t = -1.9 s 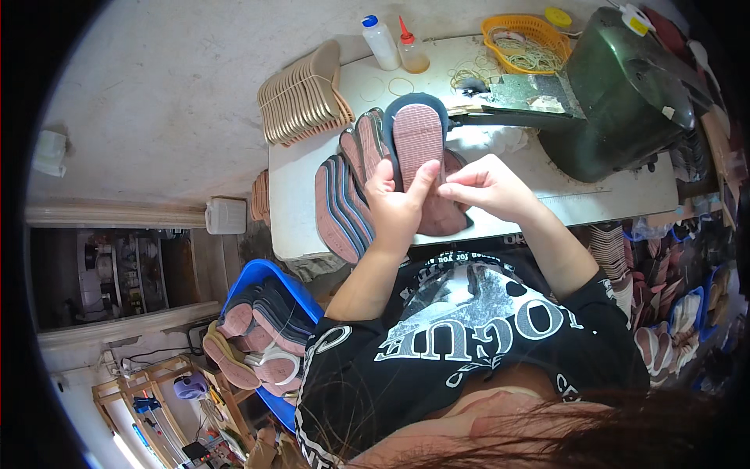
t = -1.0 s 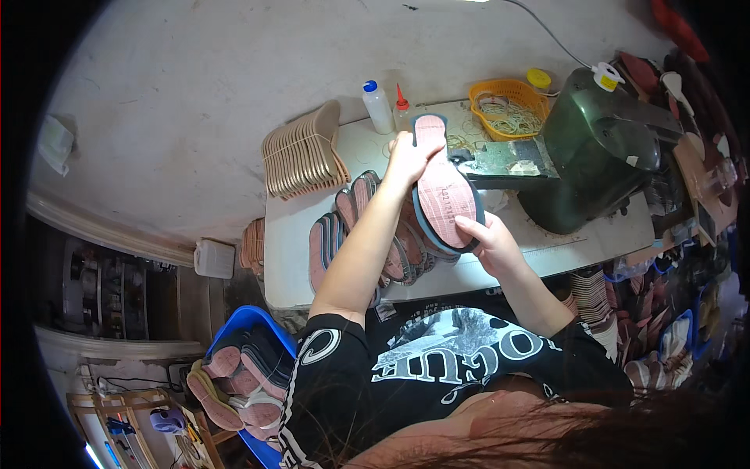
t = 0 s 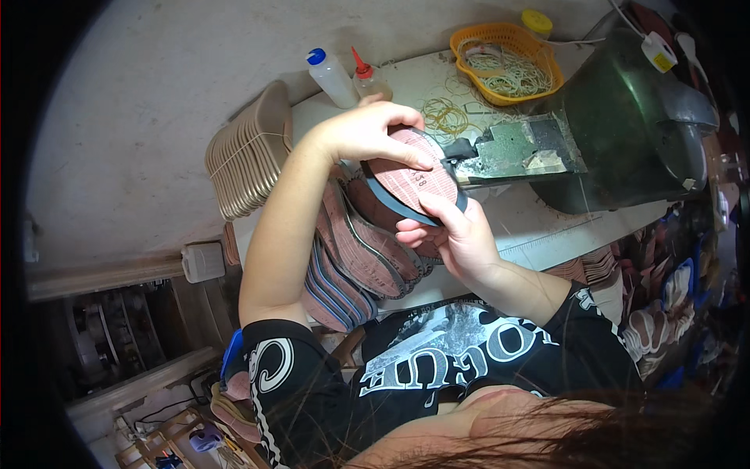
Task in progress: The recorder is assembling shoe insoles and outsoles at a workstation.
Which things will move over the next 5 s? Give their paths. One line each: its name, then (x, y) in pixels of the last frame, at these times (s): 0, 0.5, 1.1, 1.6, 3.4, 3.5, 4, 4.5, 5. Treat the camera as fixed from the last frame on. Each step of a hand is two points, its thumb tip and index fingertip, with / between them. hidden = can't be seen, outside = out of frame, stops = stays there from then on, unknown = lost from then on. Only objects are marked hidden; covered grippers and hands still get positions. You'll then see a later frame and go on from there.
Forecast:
pink insole with dark edging: (408, 170) (382, 178) (383, 208) (440, 203) (408, 177) (402, 175) (358, 210) (448, 228) (443, 189)
left hand: (418, 166)/(411, 139) (404, 163)/(386, 154) (411, 168)/(392, 182) (427, 186)/(407, 210) (418, 161)/(400, 147) (417, 161)/(402, 153) (415, 173)/(386, 186) (435, 171)/(409, 208) (415, 133)/(388, 171)
right hand: (432, 198)/(410, 201) (435, 175)/(409, 188) (437, 172)/(423, 187) (447, 206)/(439, 212) (437, 184)/(415, 194) (440, 183)/(417, 195) (445, 165)/(420, 183) (464, 214)/(451, 226) (477, 200)/(461, 218)

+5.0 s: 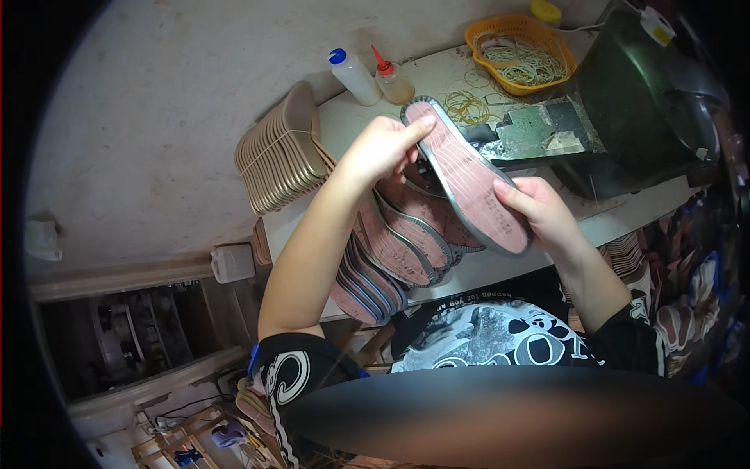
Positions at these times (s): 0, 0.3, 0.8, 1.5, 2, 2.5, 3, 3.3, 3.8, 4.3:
pink insole with dark edging: (466, 179) (409, 234) (359, 213) stops
pink insole with dark edging: (348, 298) (348, 298) (326, 288) (359, 304) (470, 278) (441, 259) (431, 204) (454, 182) (449, 176) (428, 162)
left hand: (434, 123)/(411, 161) (335, 182)/(356, 201) (343, 271)/(311, 272) (391, 292)/(343, 249) (457, 267)/(453, 231) (458, 254)/(433, 222) (423, 129)/(397, 118) (439, 112)/(409, 111) (432, 92)/(395, 98) (436, 158)/(424, 131)
right hand: (498, 183)/(483, 203) (441, 244)/(437, 245) (465, 291)/(453, 234) unknown

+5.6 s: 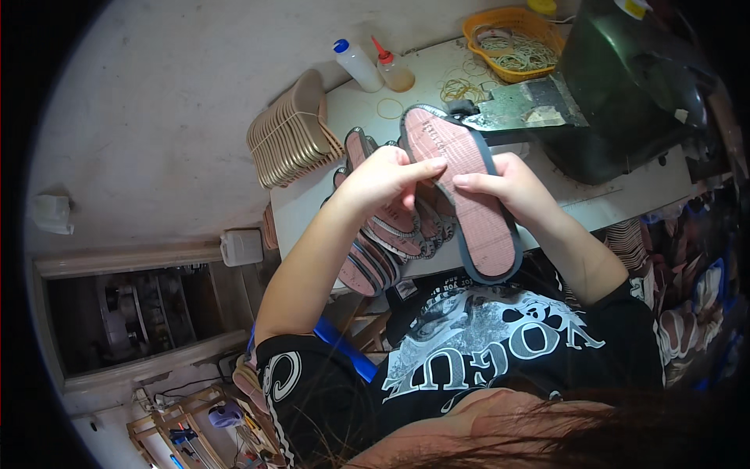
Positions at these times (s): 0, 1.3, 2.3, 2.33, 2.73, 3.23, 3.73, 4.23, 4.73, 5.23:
pink insole with dark edging: (465, 190) (432, 123) (437, 201) (455, 203) (451, 209) (422, 193) (471, 174) (410, 175) (423, 263) (442, 266)
left hand: (440, 162)/(422, 186) (428, 114)/(426, 82) (441, 147)/(423, 171) (446, 150)/(426, 176) (436, 159)/(421, 190) (432, 129)/(418, 153) (443, 127)/(413, 156) (383, 121)/(400, 121) (410, 230)/(460, 231) (438, 249)/(472, 225)
right hand: (460, 180)/(451, 181) (441, 140)/(428, 154) (451, 136)/(439, 160) (453, 142)/(443, 165) (453, 182)/(436, 193) (438, 169)/(417, 154) (492, 202)/(481, 197) (423, 203)/(416, 195) (437, 223)/(448, 168) (469, 239)/(452, 201)

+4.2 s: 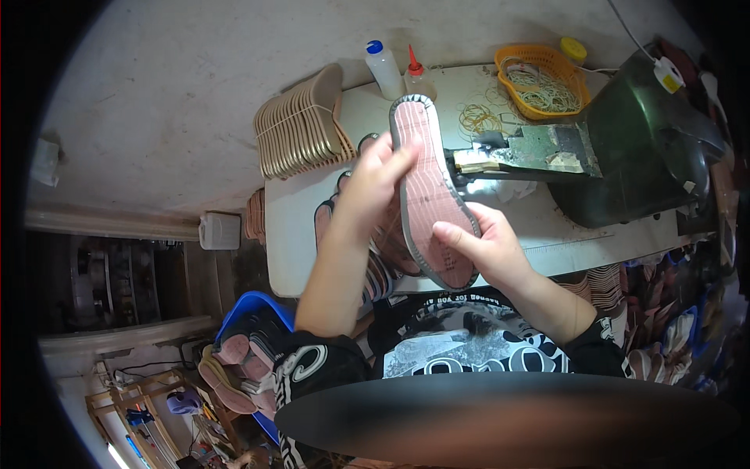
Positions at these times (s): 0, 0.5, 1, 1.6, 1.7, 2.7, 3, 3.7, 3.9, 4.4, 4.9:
pink insole with dark edging: (429, 196) (436, 285) (457, 291) (462, 252) (462, 251) (446, 262) (433, 263) (405, 179) (414, 199) (462, 213) (444, 267)
left hand: (411, 136)/(424, 138) (426, 253)/(472, 259) (454, 277)/(486, 256) (476, 266)/(475, 235) (474, 264)/(471, 233) (464, 251)/(467, 236) (458, 239)/(468, 228) (449, 159)/(424, 165) (457, 162)/(433, 172) (453, 174)/(443, 208) (437, 221)/(464, 225)
right hand: (442, 228)/(430, 217) (462, 253)/(478, 199) (493, 273)/(483, 234) (492, 237)/(490, 220) (492, 234)/(493, 221) (491, 233)/(491, 224) (494, 225)/(484, 219) (448, 178)/(429, 186) (462, 178)/(447, 193) (471, 234)/(459, 233) (456, 233)/(467, 250)

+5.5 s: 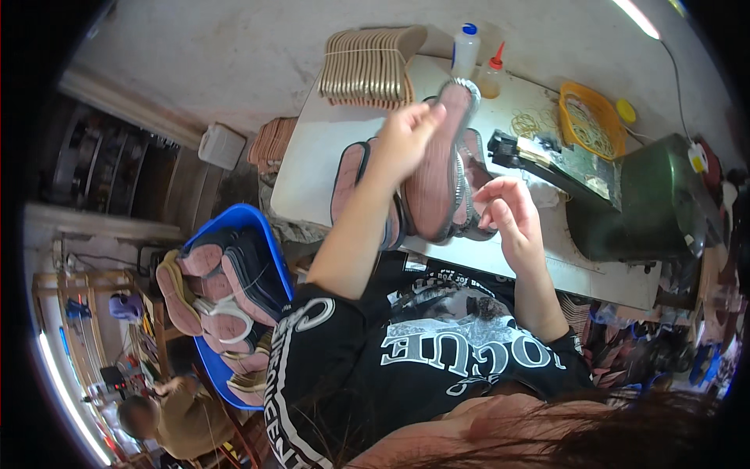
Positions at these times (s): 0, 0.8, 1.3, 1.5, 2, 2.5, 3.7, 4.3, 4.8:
pink insole with dark edging: (348, 182) (348, 177) (484, 213) (493, 209) (481, 205) (482, 159) (499, 148) (493, 130) (474, 139)
left hand: (439, 112)/(438, 129) (349, 181)/(324, 153) (487, 193)/(493, 190) (501, 206)/(501, 196) (510, 205)/(504, 168) (508, 126)/(496, 108) (511, 134)/(527, 117) (510, 131)/(498, 115) (504, 137)/(484, 131)
right hand: (496, 201)/(488, 191) (468, 246)/(461, 237) (509, 220)/(486, 196) (506, 230)/(493, 224) (497, 238)/(492, 248) (500, 219)/(485, 213) (512, 175)/(489, 176) (529, 152)/(501, 148) (538, 148)/(509, 148)

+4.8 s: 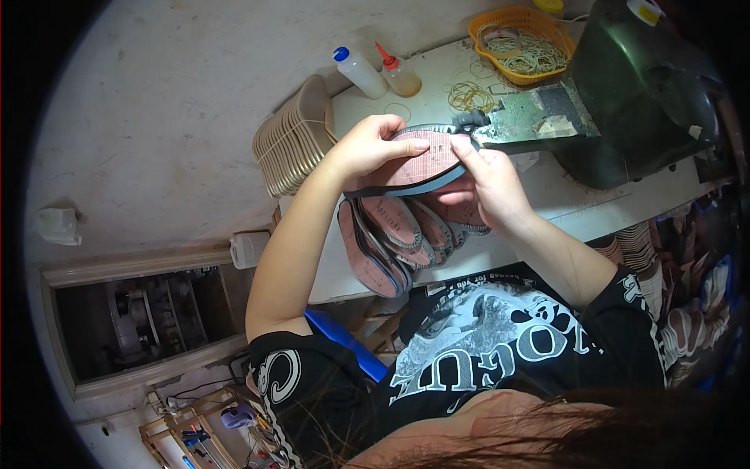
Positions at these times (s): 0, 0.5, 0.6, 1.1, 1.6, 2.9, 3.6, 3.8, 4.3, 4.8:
pink insole with dark edging: (405, 164) (401, 171) (402, 171) (451, 199) (457, 183) (438, 143) (421, 207) (442, 209) (477, 178) (419, 196)
left hand: (427, 146)/(411, 148) (419, 145)/(404, 148) (420, 143)/(407, 147) (445, 151)/(436, 180) (439, 148)/(407, 169) (438, 138)/(427, 124) (447, 154)/(430, 171) (456, 145)/(441, 176) (451, 130)/(415, 167) (337, 171)/(363, 173)
right hand: (461, 136)/(438, 153) (454, 133)/(435, 152) (453, 131)/(435, 150) (455, 207)/(453, 210) (460, 171)/(454, 182) (457, 139)/(437, 165) (461, 147)/(446, 167) (470, 166)/(457, 183) (511, 190)/(497, 197) (445, 218)/(437, 207)

